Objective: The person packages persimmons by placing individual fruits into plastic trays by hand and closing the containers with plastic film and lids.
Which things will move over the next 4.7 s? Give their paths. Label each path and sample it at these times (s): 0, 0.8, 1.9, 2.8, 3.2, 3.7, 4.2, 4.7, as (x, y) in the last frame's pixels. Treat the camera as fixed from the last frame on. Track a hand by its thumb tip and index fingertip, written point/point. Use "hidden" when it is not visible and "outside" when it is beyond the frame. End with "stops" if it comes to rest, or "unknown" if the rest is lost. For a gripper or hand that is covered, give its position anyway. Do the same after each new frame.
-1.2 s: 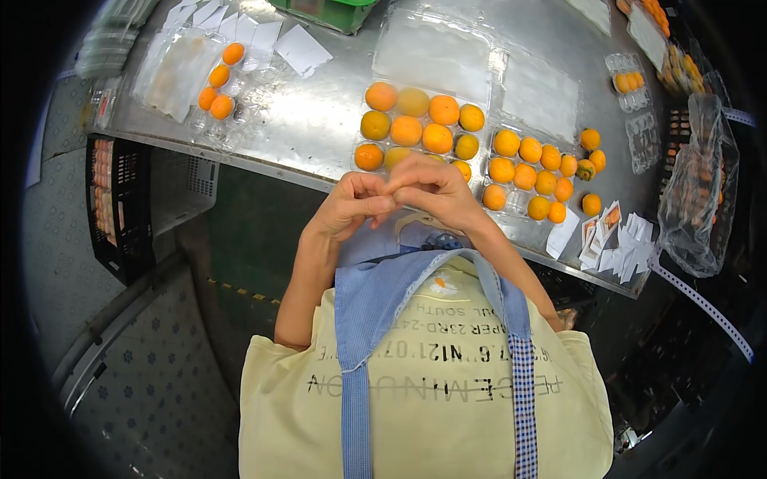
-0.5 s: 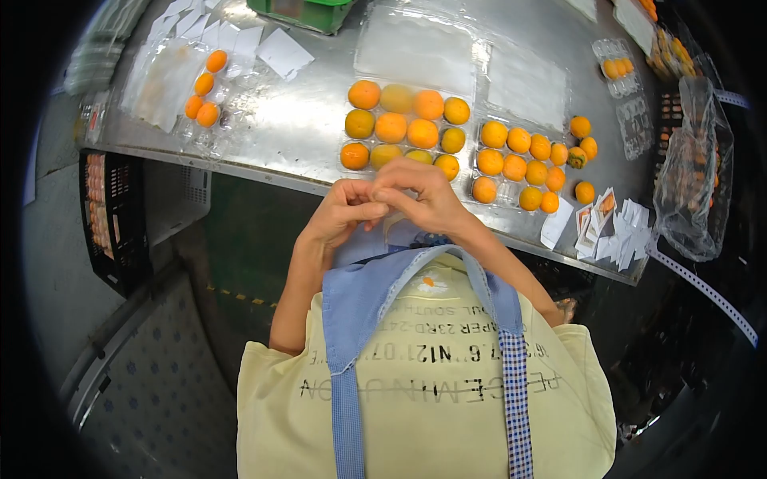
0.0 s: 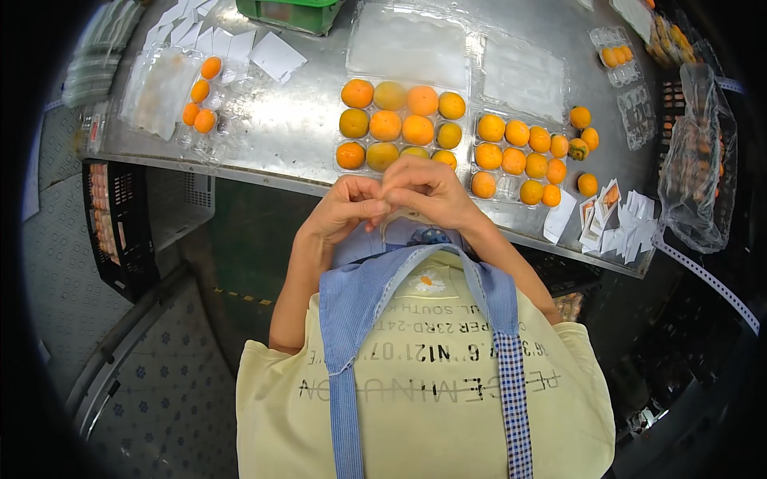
left hand: (382, 207)/(387, 207) (330, 173)/(332, 167) (378, 168)/(381, 156) (379, 156)/(381, 143) (450, 165)/(450, 153) (453, 178)/(452, 173) (468, 199)/(467, 191) (377, 175)/(360, 155)
right hand: (391, 199)/(384, 196) (483, 139)/(478, 138) (446, 179)/(456, 154) (575, 195)/(582, 187) (565, 206)/(565, 199) (590, 189)/(605, 181) (570, 177)/(572, 170) (566, 180)/(562, 175)

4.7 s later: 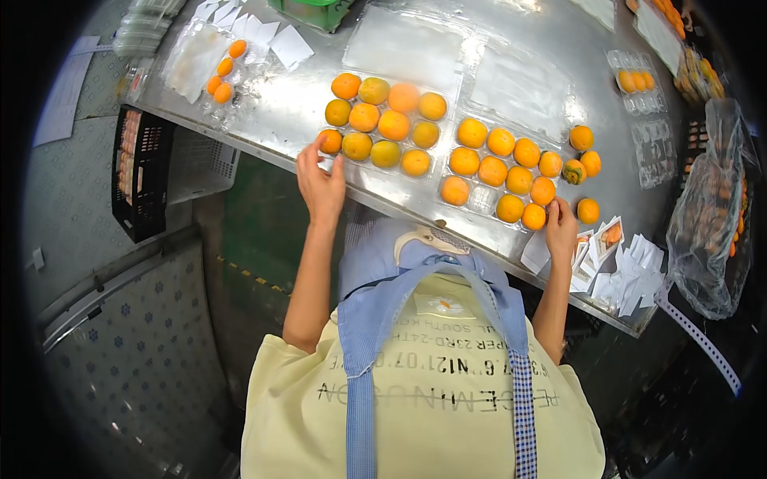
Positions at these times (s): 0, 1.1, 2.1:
orange persimmon: (330, 141) (425, 184) (435, 187)
left hand: (342, 160)/(328, 138) (426, 199)/(432, 160) (444, 201)/(446, 167)
right hand: (554, 203)/(553, 199) (459, 197)/(464, 174) (460, 193)/(460, 186)

